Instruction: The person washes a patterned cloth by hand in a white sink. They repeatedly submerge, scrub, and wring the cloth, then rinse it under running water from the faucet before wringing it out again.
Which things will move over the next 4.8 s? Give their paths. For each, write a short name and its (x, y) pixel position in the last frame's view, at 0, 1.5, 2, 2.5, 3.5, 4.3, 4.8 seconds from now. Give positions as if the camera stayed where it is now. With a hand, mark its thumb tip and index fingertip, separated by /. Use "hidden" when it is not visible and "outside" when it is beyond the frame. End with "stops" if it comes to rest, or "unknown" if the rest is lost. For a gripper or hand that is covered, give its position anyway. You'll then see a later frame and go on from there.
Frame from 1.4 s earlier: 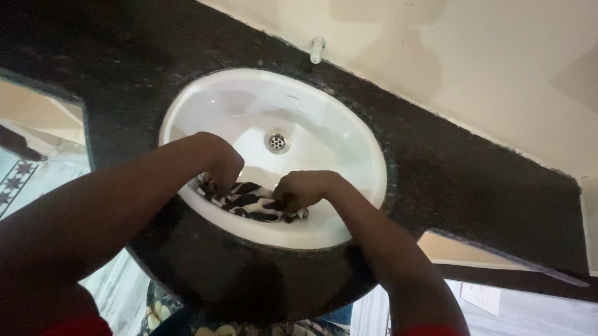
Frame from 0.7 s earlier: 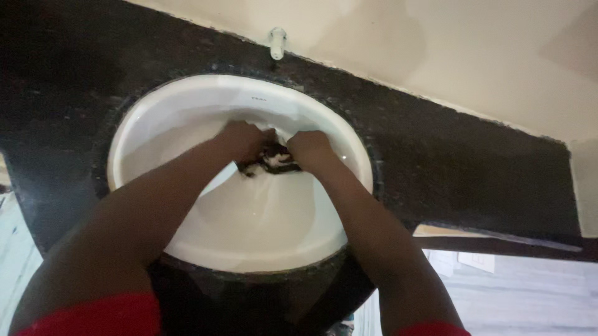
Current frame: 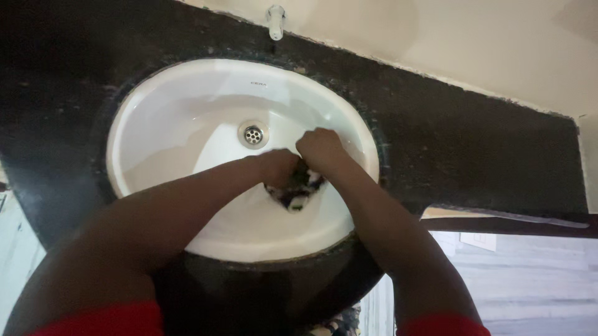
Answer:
black and white patterned cloth: (296, 187) (262, 128) (263, 212) (265, 135) (258, 132) (258, 241) (257, 262)
left hand: (292, 186)/(296, 176) (247, 127)/(247, 122) (263, 216)/(270, 212) (245, 128)/(247, 125) (242, 114)/(242, 111) (235, 235)/(242, 231) (277, 272)/(274, 228)
right hand: (310, 151)/(307, 152) (284, 136)/(279, 130) (295, 198)/(295, 194) (286, 131)/(286, 128) (290, 135)/(277, 129) (319, 232)/(301, 226) (293, 256)/(290, 223)

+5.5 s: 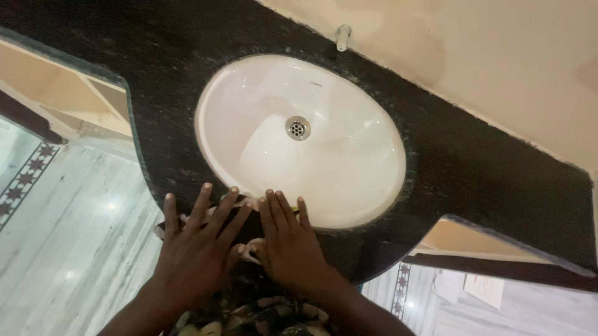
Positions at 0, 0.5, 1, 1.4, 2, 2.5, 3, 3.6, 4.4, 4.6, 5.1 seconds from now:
black and white patterned cloth: (235, 233) (336, 244) (339, 251) (246, 227) (203, 149) (234, 167) (283, 108) (323, 166) (316, 183) (316, 155) (290, 121)
left hand: (247, 245)/(246, 204) (346, 270)/(357, 228) (344, 279)/(357, 242) (248, 241)/(267, 210) (215, 156)/(217, 139) (236, 195)/(221, 187) (282, 145)/(283, 115) (329, 196)/(327, 175) (319, 203)/(319, 185) (312, 186)/(320, 162) (290, 150)/(289, 124)
right hand: (254, 245)/(264, 201) (346, 268)/(362, 229) (349, 268)/(366, 234) (259, 251)/(278, 204) (212, 176)/(219, 146) (259, 227)/(249, 186) (283, 150)/(281, 117) (328, 200)/(330, 177) (326, 206)/(321, 191) (316, 191)/(317, 172) (285, 159)/(289, 146)

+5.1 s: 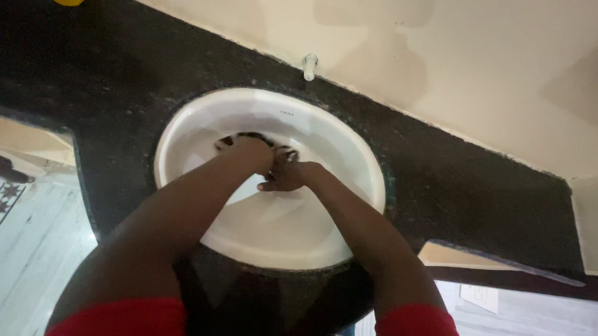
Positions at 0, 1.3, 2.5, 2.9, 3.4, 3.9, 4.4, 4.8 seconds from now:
black and white patterned cloth: (263, 148) (273, 222) (286, 209) (295, 171) (289, 229) (312, 208) (310, 196) (294, 248)
left hand: (266, 180)/(264, 152) (260, 223)/(261, 224) (281, 205)/(296, 195) (294, 166)/(292, 159) (297, 229)/(306, 227) (296, 205)/(308, 196) (292, 202)/(288, 202) (257, 254)/(264, 249)
right hand: (263, 189)/(268, 173) (303, 216)/(292, 215) (311, 195)/(307, 188) (311, 152)/(309, 152) (337, 230)/(332, 231) (329, 187)/(329, 182) (332, 193)/(328, 192) (324, 254)/(317, 247)

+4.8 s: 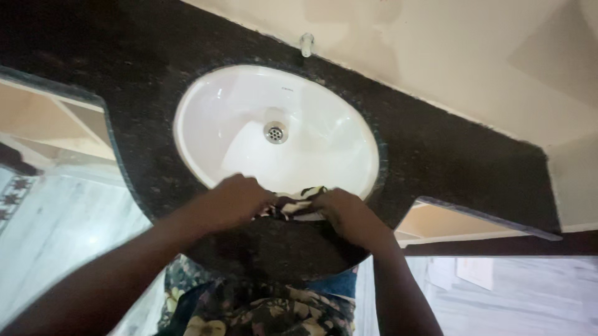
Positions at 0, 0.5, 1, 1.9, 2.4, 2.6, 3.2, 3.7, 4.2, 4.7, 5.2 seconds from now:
black and white patterned cloth: (293, 205) (283, 229) (269, 216) (349, 193) (286, 180) (280, 162) (289, 164) (269, 184) (277, 181) (274, 170) (273, 192)
left hand: (261, 209)/(267, 207) (281, 250)/(293, 222) (287, 253)/(277, 204) (346, 219)/(341, 194) (296, 200)/(291, 180) (292, 189)/(289, 162) (278, 165)/(275, 162) (259, 184)/(257, 181) (261, 183)/(263, 180) (263, 181)/(262, 168) (267, 198)/(264, 196)
right hand: (321, 210)/(314, 205) (314, 253)/(312, 222) (280, 227)/(285, 203) (344, 217)/(341, 192) (288, 202)/(286, 172) (284, 185)/(287, 153) (305, 166)/(300, 158) (286, 188)/(285, 183) (302, 186)/(294, 177) (299, 179)/(298, 168) (295, 193)/(289, 193)

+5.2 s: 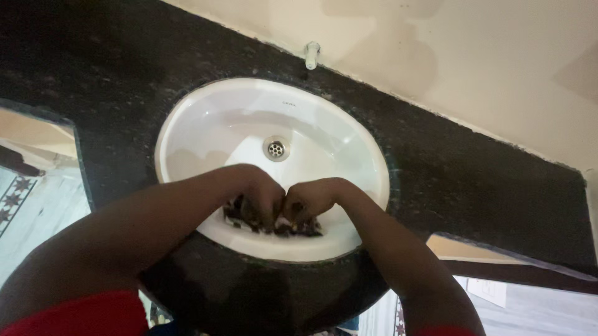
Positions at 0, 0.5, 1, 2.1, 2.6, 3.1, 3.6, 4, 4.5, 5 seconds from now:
black and white patterned cloth: (275, 221) (277, 164) (281, 221) (284, 192) (283, 197) (283, 180) (289, 184) (288, 188) (293, 161) (288, 171)
left hand: (267, 230)/(265, 224) (263, 171)/(260, 166) (267, 234)/(269, 224) (264, 194)/(274, 181) (269, 193)/(267, 187) (260, 179)/(266, 166) (265, 192)/(269, 177) (267, 191)/(269, 177) (270, 164)/(276, 161) (258, 156)/(259, 155)
right hand: (299, 222)/(293, 220) (308, 174)/(305, 173) (309, 225)/(305, 220) (312, 193)/(309, 189) (310, 200)/(309, 198) (311, 185)/(304, 179) (317, 195)/(315, 187) (315, 194)/(305, 184) (312, 171)/(308, 168) (314, 197)/(312, 178)

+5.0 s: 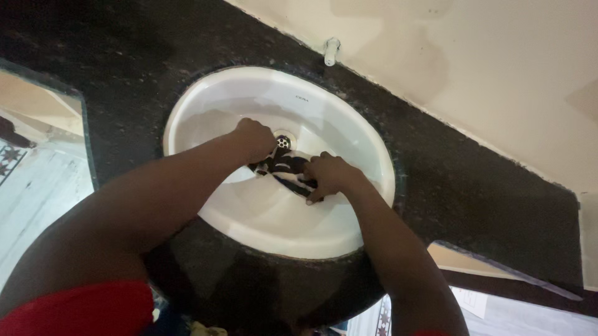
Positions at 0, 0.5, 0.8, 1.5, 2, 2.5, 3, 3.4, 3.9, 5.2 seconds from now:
black and white patterned cloth: (288, 171) (284, 171) (287, 168) (285, 200) (277, 191) (274, 181) (268, 203) (278, 177) (279, 202) (275, 194)
left hand: (259, 152)/(260, 151) (278, 164)/(277, 141) (247, 185)/(255, 173) (272, 190)/(272, 189) (262, 186)/(259, 178) (267, 160)/(263, 155) (252, 196)/(250, 182) (268, 154)/(271, 153) (263, 196)/(270, 197) (276, 181)/(275, 179)
right hand: (311, 200)/(311, 180) (313, 176)/(315, 171) (313, 197)/(310, 185) (305, 196)/(300, 194) (298, 196)/(300, 185) (298, 184)/(298, 170) (297, 210)/(285, 195) (303, 177)/(298, 170) (303, 206)/(300, 201) (307, 189)/(305, 187)

